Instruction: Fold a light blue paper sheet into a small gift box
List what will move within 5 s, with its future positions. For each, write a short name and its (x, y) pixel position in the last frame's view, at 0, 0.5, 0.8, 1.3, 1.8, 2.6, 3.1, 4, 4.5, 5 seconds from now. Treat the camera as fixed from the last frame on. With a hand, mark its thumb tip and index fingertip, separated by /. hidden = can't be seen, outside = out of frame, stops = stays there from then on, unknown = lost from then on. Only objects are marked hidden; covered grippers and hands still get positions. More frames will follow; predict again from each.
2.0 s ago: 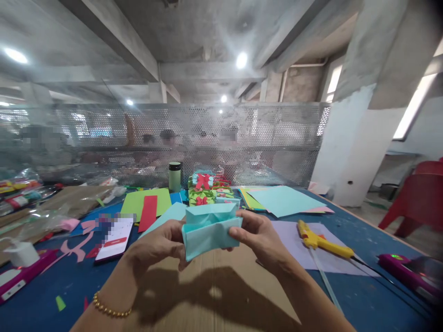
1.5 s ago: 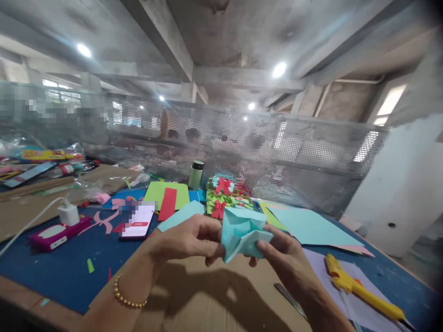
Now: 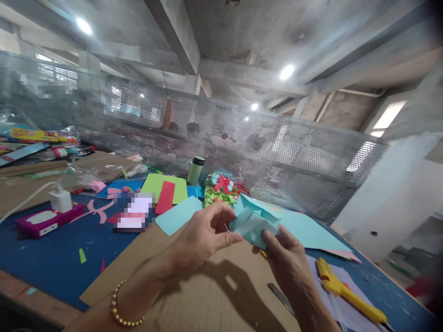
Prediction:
folded light blue paper box: (255, 223) (255, 222) (252, 224) (251, 223) (243, 228) (239, 239) (237, 248) stops
left hand: (245, 238)/(235, 222) (238, 227)/(230, 218) (239, 220)/(235, 223) (237, 222)/(230, 227) (236, 226)/(231, 226) (238, 231)/(235, 221) (242, 241)/(236, 227) (241, 239)/(236, 227) (239, 238)/(234, 228) (241, 238)/(236, 233)
right hand: (264, 231)/(260, 227) (263, 233)/(259, 224) (259, 234)/(255, 228) (258, 235)/(255, 230) (251, 237)/(248, 236) (247, 240)/(244, 239) (243, 245)/(239, 236) (243, 241)/(236, 237) (246, 242)/(238, 244) (246, 235)/(240, 236)

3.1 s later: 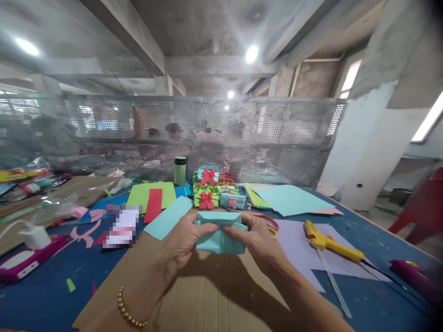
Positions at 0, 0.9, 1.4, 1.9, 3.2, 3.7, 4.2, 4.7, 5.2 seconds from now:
folded light blue paper box: (220, 232) (219, 234) (219, 234) (220, 235) (228, 220) (223, 230) (222, 237) (221, 234) (217, 237)
left hand: (222, 225)/(219, 214) (221, 224)/(219, 214) (220, 224)/(218, 215) (222, 223)/(219, 219) (221, 223)/(220, 227) (223, 224)/(223, 218) (222, 228)/(221, 223) (216, 223)/(217, 216) (208, 226)/(210, 219)
right hand: (223, 228)/(222, 221) (223, 225)/(220, 223) (225, 225)/(222, 229) (227, 219)/(225, 222) (235, 214)/(234, 214) (229, 221)/(230, 224) (228, 220)/(225, 222) (228, 219)/(223, 216) (234, 228)/(218, 226)

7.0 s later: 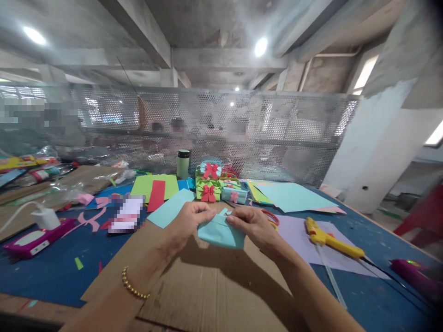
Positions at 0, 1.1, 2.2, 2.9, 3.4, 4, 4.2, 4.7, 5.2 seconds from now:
folded light blue paper box: (221, 231) (220, 232) (220, 233) (224, 230) (227, 226) (222, 231) (220, 235) (220, 233) (218, 241)
left hand: (219, 210)/(211, 222) (221, 218)/(216, 228) (218, 212)/(212, 225) (217, 213)/(209, 222) (216, 212)/(209, 220) (222, 217)/(210, 228) (222, 222)/(215, 233) (219, 220)/(214, 231) (224, 224)/(221, 232)
right hand: (227, 218)/(237, 231) (226, 218)/(238, 231) (223, 224)/(224, 231) (227, 220)/(228, 226) (227, 216)/(232, 225) (223, 221)/(224, 228) (219, 226)/(221, 233) (222, 217)/(232, 231) (220, 221)/(232, 233)

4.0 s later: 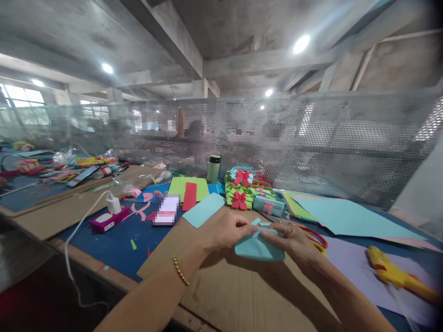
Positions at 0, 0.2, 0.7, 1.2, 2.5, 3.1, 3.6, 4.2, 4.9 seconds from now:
folded light blue paper box: (260, 243) (257, 247) (256, 245) (254, 253) (260, 242) (253, 247) (258, 249) (260, 246) (255, 248)
left hand: (260, 228)/(246, 238) (259, 234)/(251, 244) (256, 231)/(249, 242) (261, 237)/(257, 245) (251, 225)/(242, 233) (254, 234)/(247, 240) (254, 234)/(250, 242) (252, 229)/(246, 235) (255, 235)/(251, 241)
right hand: (261, 233)/(260, 241) (257, 237)/(257, 245) (260, 229)/(270, 246) (258, 232)/(270, 248) (269, 225)/(280, 241) (261, 230)/(268, 246) (260, 236)/(261, 242) (264, 232)/(271, 241) (259, 234)/(261, 241)

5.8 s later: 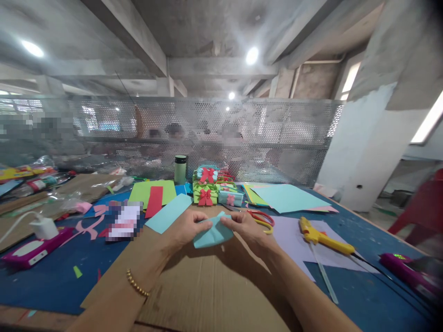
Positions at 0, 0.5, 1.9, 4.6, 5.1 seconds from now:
folded light blue paper box: (213, 233) (217, 233) (212, 223) (204, 225) (204, 225)
light blue rectangular paper strip: (169, 213) (169, 213) (169, 213) (165, 222) (171, 211)
left hand: (214, 224)/(210, 232) (212, 219)/(207, 228) (207, 214)/(208, 218) (176, 229)/(179, 228) (159, 221)/(159, 223)
right hand: (219, 220)/(222, 229) (220, 220)/(225, 228) (236, 205)/(236, 215) unknown

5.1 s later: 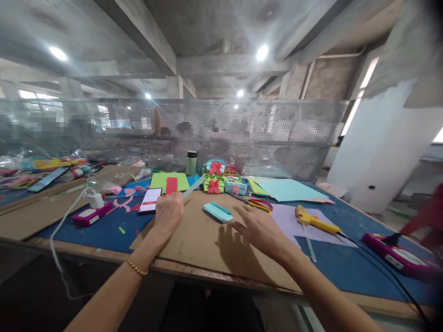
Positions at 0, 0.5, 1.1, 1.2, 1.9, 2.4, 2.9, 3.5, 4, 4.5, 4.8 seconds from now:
light blue rectangular paper strip: (190, 191) (212, 217) (213, 235) (213, 235) (212, 233) (213, 232) stops
left hand: (180, 199)/(179, 201) (190, 219)/(197, 217) (193, 239)/(197, 244) (189, 238)/(193, 242) (191, 228)/(189, 231) (193, 236)/(190, 236) (196, 224)/(193, 229) (196, 223)/(194, 228) stops
right hand: (231, 221)/(233, 215) (237, 197)/(230, 196) (241, 250)/(233, 251) (241, 250)/(235, 252) (239, 236)/(240, 245) (238, 238)/(240, 246) (241, 233)/(245, 246) (241, 234)/(248, 243) (242, 233)/(248, 241) stops

